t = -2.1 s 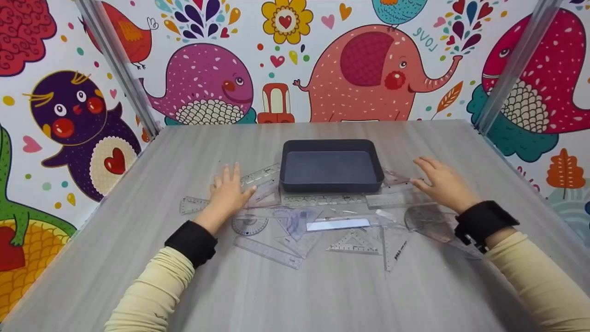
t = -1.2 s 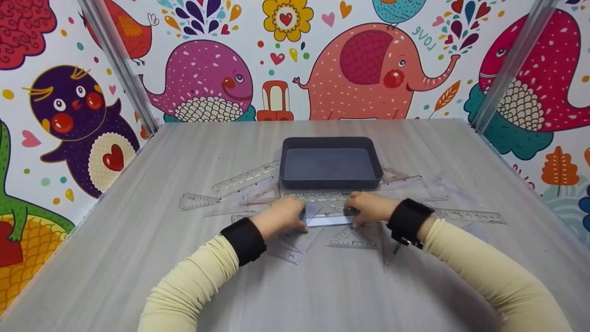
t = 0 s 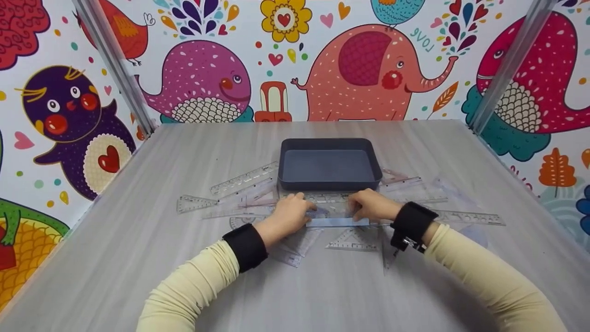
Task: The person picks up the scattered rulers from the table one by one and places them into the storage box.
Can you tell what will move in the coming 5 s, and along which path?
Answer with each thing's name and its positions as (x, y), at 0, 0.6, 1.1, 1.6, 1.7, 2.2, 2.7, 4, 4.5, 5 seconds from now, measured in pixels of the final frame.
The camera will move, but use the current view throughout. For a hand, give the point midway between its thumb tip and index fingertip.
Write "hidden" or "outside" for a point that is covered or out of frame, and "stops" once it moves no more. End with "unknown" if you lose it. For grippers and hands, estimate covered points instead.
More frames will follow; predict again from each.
short ruler with cartoon print: (336, 222) (330, 187) (321, 166) (322, 174) stops
small clear set square: (350, 242) (350, 242) (350, 242) (350, 242) (350, 242) (350, 242) (352, 242) (350, 190) (349, 164) (350, 170)
left hand: (312, 218) (309, 188) (300, 165) (303, 174) (303, 175) (296, 201) (323, 256) stops
right hand: (353, 222) (352, 188) (339, 166) (339, 172) (341, 169) (348, 210) (337, 263) (353, 187) (350, 161) (343, 177)

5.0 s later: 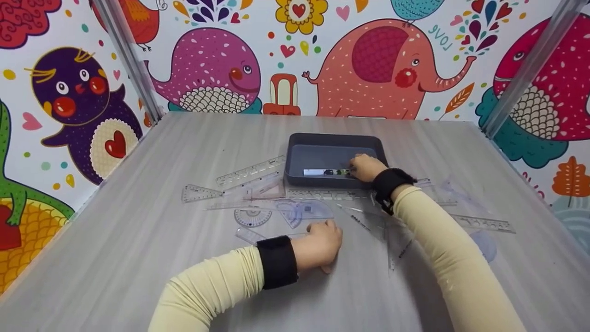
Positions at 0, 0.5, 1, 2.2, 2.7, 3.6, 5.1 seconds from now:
pale lilac set square: hidden hidden hidden (325, 245) (320, 239) (322, 155) (325, 167)
left hand: (329, 257) (324, 258) (320, 259) (317, 252) (311, 246) (313, 150) (282, 252)
right hand: (351, 175) (336, 175) (333, 260) (353, 270) (351, 273) (350, 273) (352, 267)

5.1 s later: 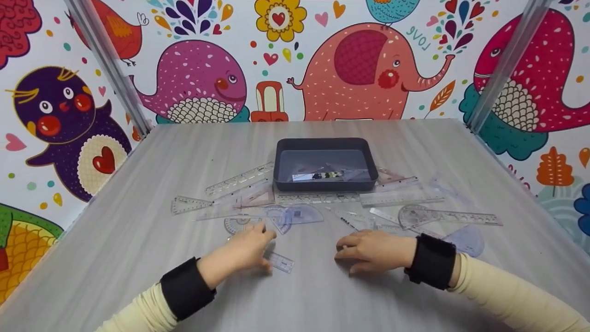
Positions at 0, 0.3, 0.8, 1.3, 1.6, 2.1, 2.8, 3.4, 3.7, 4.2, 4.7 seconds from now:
lilac straight ruler: (268, 257) (267, 256) (267, 254) (262, 245) (265, 187) (309, 158) (320, 170) (316, 172) stops
left hand: (273, 258) (265, 264) (266, 259) (264, 248) (265, 192) (311, 156) (315, 172) (315, 181) (278, 196) (273, 191) (280, 186)
right hand: (342, 269) (349, 262) (352, 263) (351, 263) (351, 264) (351, 264) (351, 266) (354, 251) (365, 231) (372, 209) (374, 206)

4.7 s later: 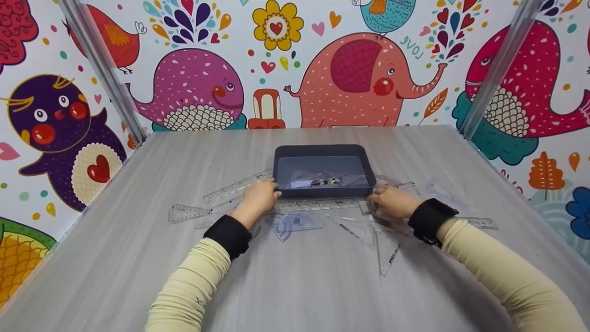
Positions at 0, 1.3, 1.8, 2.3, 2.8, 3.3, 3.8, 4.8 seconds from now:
wide clear straight ruler: (389, 203) (313, 157) (320, 178) (329, 178) stops
right hand: (373, 212) (302, 160) (315, 178) (353, 151) (368, 232) (369, 243) (363, 227) (354, 236)

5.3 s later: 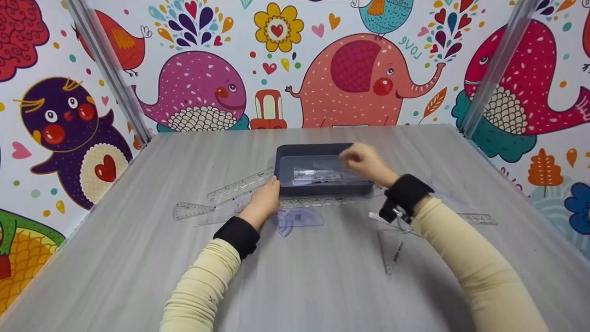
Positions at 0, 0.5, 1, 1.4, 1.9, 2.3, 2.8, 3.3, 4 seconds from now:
clear set square with black logo: (339, 166) (322, 169) (328, 174) (328, 174) hidden hidden hidden hidden hidden
pink set square: (386, 179) (386, 179) (386, 179) (386, 179) (386, 179) (381, 179) (382, 176) (388, 161) (319, 173)
right hand: (344, 166) (315, 168) (329, 160) (376, 151) (391, 181) (374, 185) (378, 184) (388, 163) (315, 176)

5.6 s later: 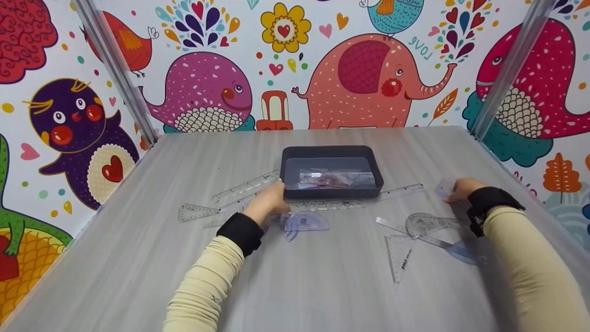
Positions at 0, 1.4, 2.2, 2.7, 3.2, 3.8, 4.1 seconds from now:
purple set square: (449, 193) (440, 157) (330, 176) (338, 175) stops
right hand: (449, 200) (434, 154) (315, 183) (350, 173) unknown

